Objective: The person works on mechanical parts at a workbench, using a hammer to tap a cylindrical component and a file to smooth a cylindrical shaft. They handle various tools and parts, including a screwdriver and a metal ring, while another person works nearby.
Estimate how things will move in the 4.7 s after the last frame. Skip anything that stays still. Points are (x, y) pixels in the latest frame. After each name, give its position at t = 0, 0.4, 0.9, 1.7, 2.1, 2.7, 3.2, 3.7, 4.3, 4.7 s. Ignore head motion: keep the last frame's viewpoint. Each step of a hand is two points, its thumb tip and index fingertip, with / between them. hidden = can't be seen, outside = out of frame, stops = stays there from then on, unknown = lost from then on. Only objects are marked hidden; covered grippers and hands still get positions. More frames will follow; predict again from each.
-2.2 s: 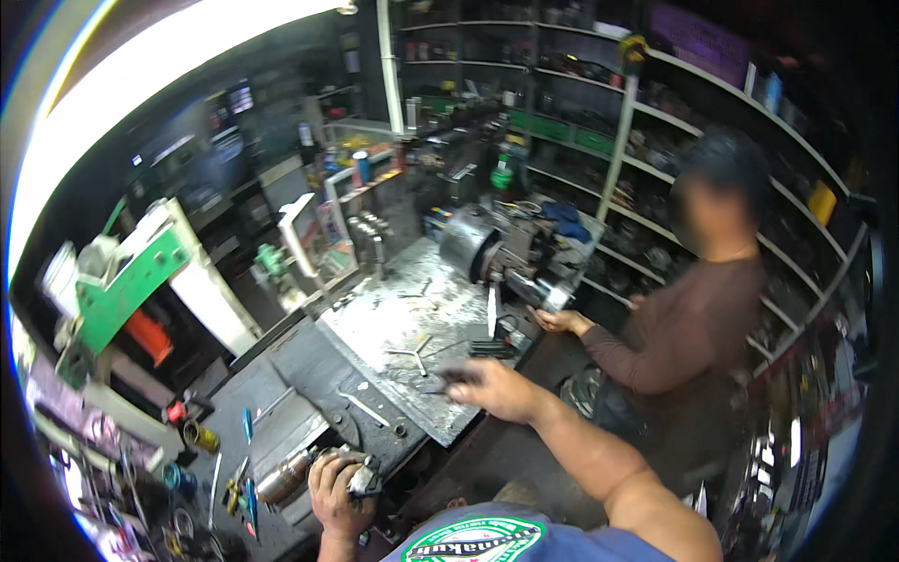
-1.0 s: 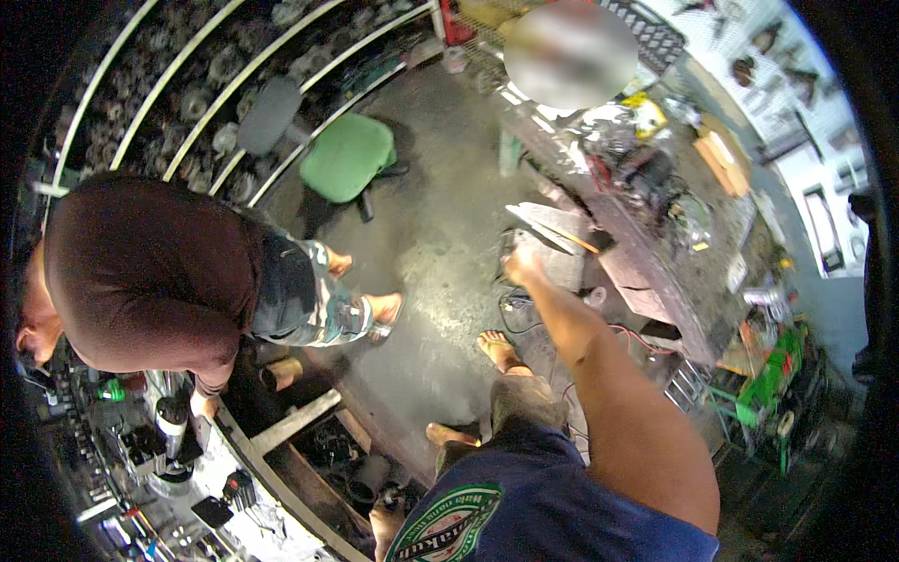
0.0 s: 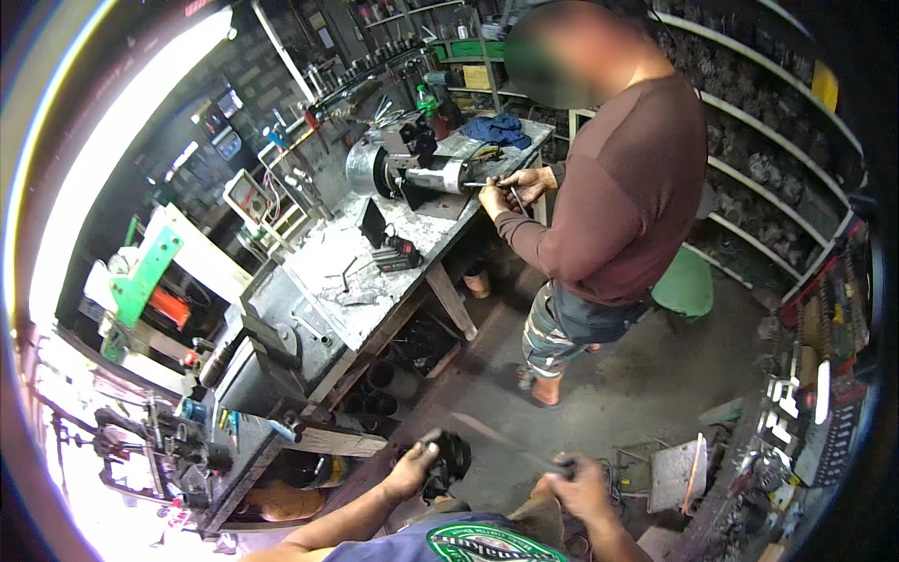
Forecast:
dark metal motor housing part: (447, 458) (315, 459) (192, 402) (229, 371) stops
flat metal hand file: (508, 444) (315, 468) (211, 385) (197, 358) (199, 359) (193, 349) (205, 358) (188, 343) (220, 379) (206, 362)
left hand: (431, 446)/(434, 437) (302, 451)/(306, 436) (198, 404)/(183, 395) (237, 384)/(223, 359) (237, 380)/(224, 359) (237, 380)/(226, 360) (239, 381)/(226, 359) (237, 380)/(226, 363) (237, 380)/(216, 354) (237, 381)/(224, 355)
right hand: (548, 479)/(557, 466) (359, 498)/(369, 488) (277, 407)/(261, 379) (254, 393)/(243, 368) (252, 394)/(243, 367) (249, 390)/(239, 363) (259, 395)/(248, 369) (247, 386)/(234, 360) (274, 411)/(260, 382) (260, 399)/(251, 372)

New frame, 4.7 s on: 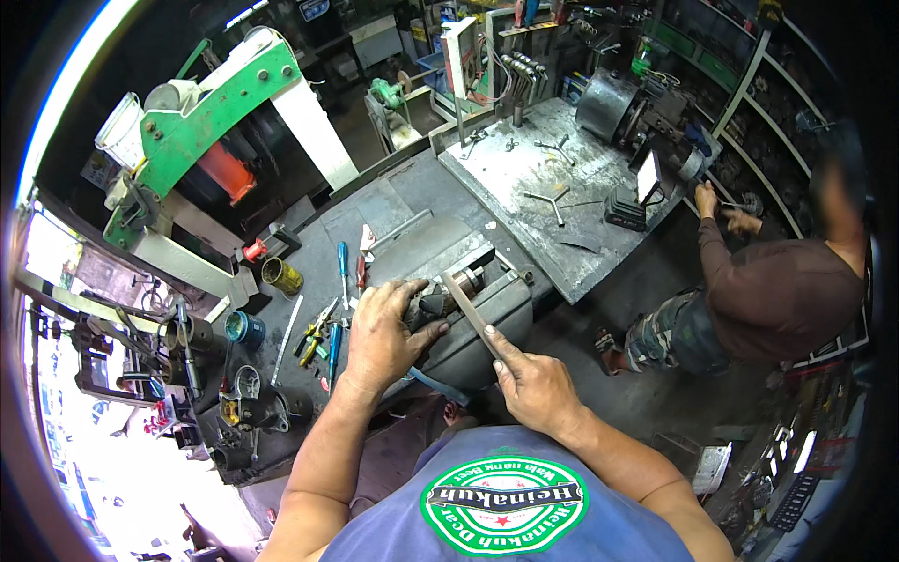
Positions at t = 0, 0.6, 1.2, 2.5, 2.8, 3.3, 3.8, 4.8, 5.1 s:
flat metal hand file: (471, 315) (451, 283) (454, 294) (444, 277) (450, 283) (440, 270) (491, 333) (461, 295) (460, 274)
right hand: (496, 366)/(488, 322) (486, 349)/(476, 305) (489, 355)/(476, 312) (485, 344)/(474, 300) (490, 347)/(478, 307) (481, 339)/(471, 297) (506, 377)/(499, 332) (485, 346)/(478, 306) (498, 332)/(491, 293)

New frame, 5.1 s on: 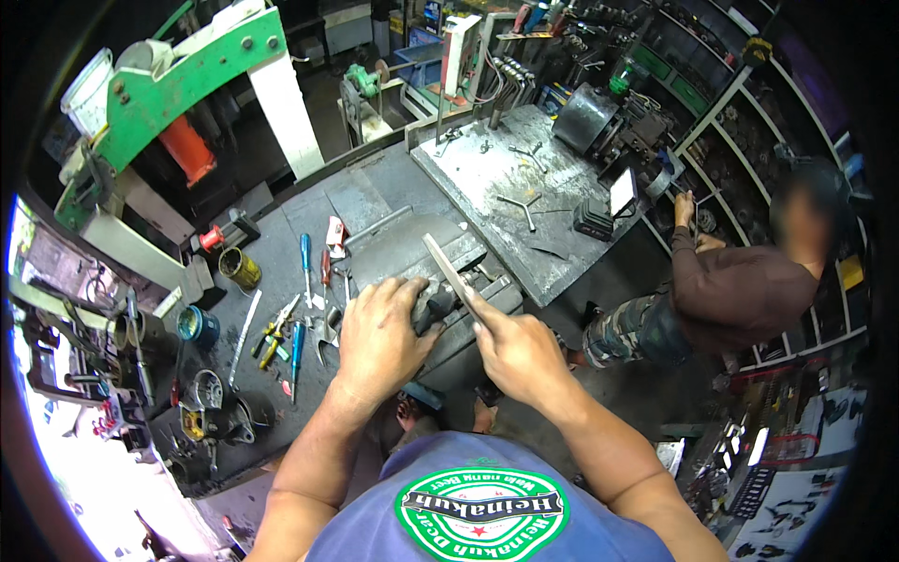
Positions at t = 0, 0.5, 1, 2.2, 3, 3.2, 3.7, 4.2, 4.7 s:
dark metal motor housing part: (431, 305) (404, 319) (408, 320) (407, 319) (415, 325) (411, 323) (405, 325) (404, 319) (401, 318)
flat metal hand file: (451, 277) (464, 322) (450, 299) (459, 311) (462, 309) (433, 273) (463, 320) (435, 279) (458, 318)
left hand: (430, 333)/(418, 284) (420, 332)/(408, 291) (421, 332)/(408, 294) (430, 333)/(410, 292) (430, 334)/(413, 297) (428, 334)/(411, 296) (426, 334)/(410, 296) (423, 334)/(403, 291) (423, 335)/(401, 292)
right hand: (489, 337)/(482, 297) (489, 376)/(482, 334) (480, 362)/(469, 318) (490, 371)/(482, 329) (486, 357)/(475, 316) (471, 338)/(463, 298) (487, 375)/(479, 331) (470, 354)/(463, 307) (480, 374)/(475, 332)

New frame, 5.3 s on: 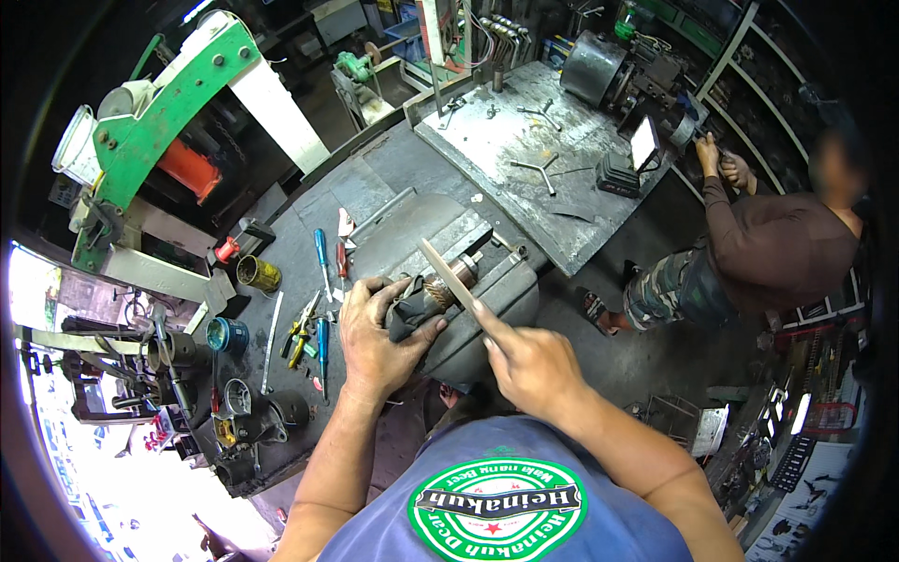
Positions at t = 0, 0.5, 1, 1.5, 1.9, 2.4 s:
flat metal hand file: (454, 284) (459, 295) (425, 252) (471, 304) (474, 309) (430, 254)
right hand: (489, 348)/(475, 301) (493, 356)/(478, 309) (476, 329)/(462, 283) (504, 361)/(490, 316) (503, 364)/(488, 319) (476, 325)/(462, 281)

